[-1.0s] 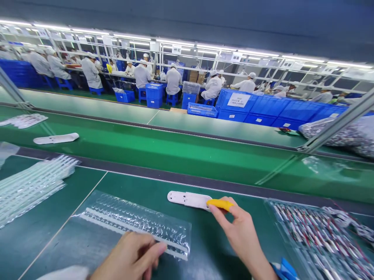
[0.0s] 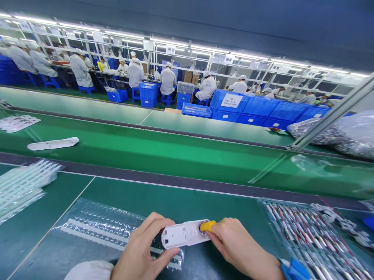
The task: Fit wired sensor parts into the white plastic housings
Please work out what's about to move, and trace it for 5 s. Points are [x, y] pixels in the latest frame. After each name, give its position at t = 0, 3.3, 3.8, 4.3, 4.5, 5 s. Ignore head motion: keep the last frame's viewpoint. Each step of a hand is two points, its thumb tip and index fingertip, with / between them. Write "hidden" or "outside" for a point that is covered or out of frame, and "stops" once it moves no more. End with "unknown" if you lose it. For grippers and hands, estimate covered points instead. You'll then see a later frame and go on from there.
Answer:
white plastic housing: [186, 233] [228, 174] stops
white plastic housing: [53, 144] [53, 144] [53, 144] [145, 175] [159, 212] [164, 228]
clear plastic sheet with white adhesive strips: [117, 233] [105, 254] [116, 240] stops
right hand: [209, 229]/[210, 242] [169, 240]/[164, 250] [182, 212]/[183, 224] unknown

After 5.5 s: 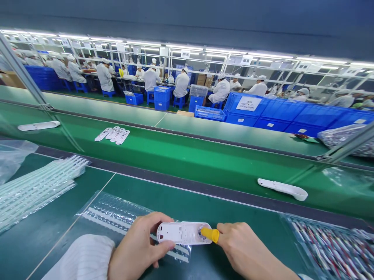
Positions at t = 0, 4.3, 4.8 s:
white plastic housing: [184, 233] [313, 190] [313, 190]

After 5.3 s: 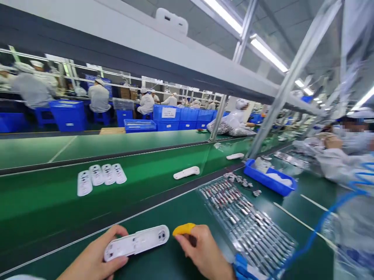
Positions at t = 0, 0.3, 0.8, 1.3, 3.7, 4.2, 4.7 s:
white plastic housing: [137, 243] [139, 254] [141, 261] [140, 269] [111, 189] [137, 183] [137, 183]
left hand: [127, 253]/[126, 242] [125, 268]/[128, 256] outside/[129, 270] outside/[129, 278] [118, 187]/[119, 183] [229, 185]/[226, 183] [231, 175]/[228, 171]
right hand: [174, 235]/[174, 247] [171, 238]/[178, 253] [173, 247]/[175, 254] [175, 252]/[177, 261] [253, 202]/[254, 202] [260, 211]/[251, 207] [258, 198]/[262, 202]

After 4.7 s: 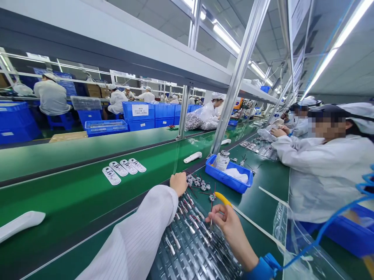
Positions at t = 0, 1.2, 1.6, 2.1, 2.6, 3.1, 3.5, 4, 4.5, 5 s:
small round wired sensor: [212, 198] [190, 224] [187, 224] [187, 225] [188, 235] [185, 235] [187, 237] [187, 240] [192, 253] [192, 256]
left hand: [190, 179]/[187, 174] [191, 217]/[183, 223] [187, 221]/[187, 216] [191, 227]/[187, 214] [194, 241]/[189, 223] [187, 227]/[187, 221] [185, 229]/[187, 226] [184, 232]/[186, 228] [184, 256]/[197, 235] [188, 238]/[190, 240]
right hand: [208, 209]/[213, 212] [201, 227]/[204, 226] [194, 234]/[197, 243] [195, 236]/[197, 238] [195, 238]/[196, 243] [193, 237]/[194, 240] [193, 234]/[195, 241] [189, 237]/[194, 244] [196, 235]/[190, 244] [197, 238]/[194, 233]

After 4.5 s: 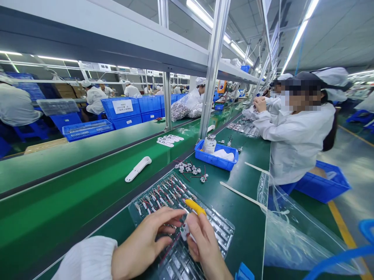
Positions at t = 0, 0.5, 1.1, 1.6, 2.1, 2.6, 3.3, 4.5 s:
small round wired sensor: [185, 231] [184, 232] [195, 222] [225, 184] [223, 181] [221, 178] stops
small round wired sensor: [204, 178] [204, 178] [204, 178] [204, 178] [204, 178] [200, 184] [194, 194] [182, 177]
left hand: [179, 235]/[189, 215] [181, 219]/[183, 220] [185, 207]/[189, 211] [158, 216]/[164, 217] [162, 222]/[170, 232] [164, 199]/[171, 201] [192, 183]/[197, 190] [182, 172]/[185, 173]
right hand: [188, 215]/[186, 224] [190, 217]/[187, 214] [193, 220]/[191, 220] [221, 174]/[221, 174] [202, 168]/[203, 169] [188, 187]/[186, 187] [197, 185]/[197, 188] [188, 182]/[191, 191]

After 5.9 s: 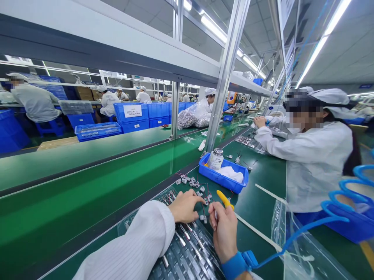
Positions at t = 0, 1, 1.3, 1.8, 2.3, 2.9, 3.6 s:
white plastic housing: hidden hidden [14, 245] [14, 245] [14, 245] outside hidden
small round wired sensor: [203, 218] [194, 198] [197, 201] [196, 204] hidden hidden hidden
left hand: [202, 214]/[204, 203] [192, 195]/[193, 195] [198, 202]/[196, 199] [197, 193]/[195, 198] [196, 194]/[200, 201] unknown
right hand: [214, 200]/[215, 210] [199, 206]/[201, 214] [199, 202]/[201, 215] [209, 196]/[205, 197] [196, 208]/[196, 211] [238, 200]/[245, 203] outside

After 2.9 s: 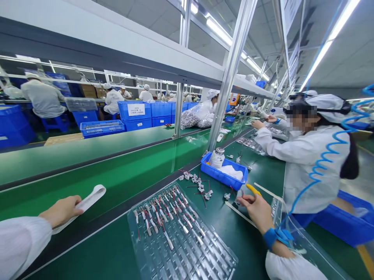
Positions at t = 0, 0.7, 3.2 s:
right hand: [238, 195]/[244, 198] outside unknown

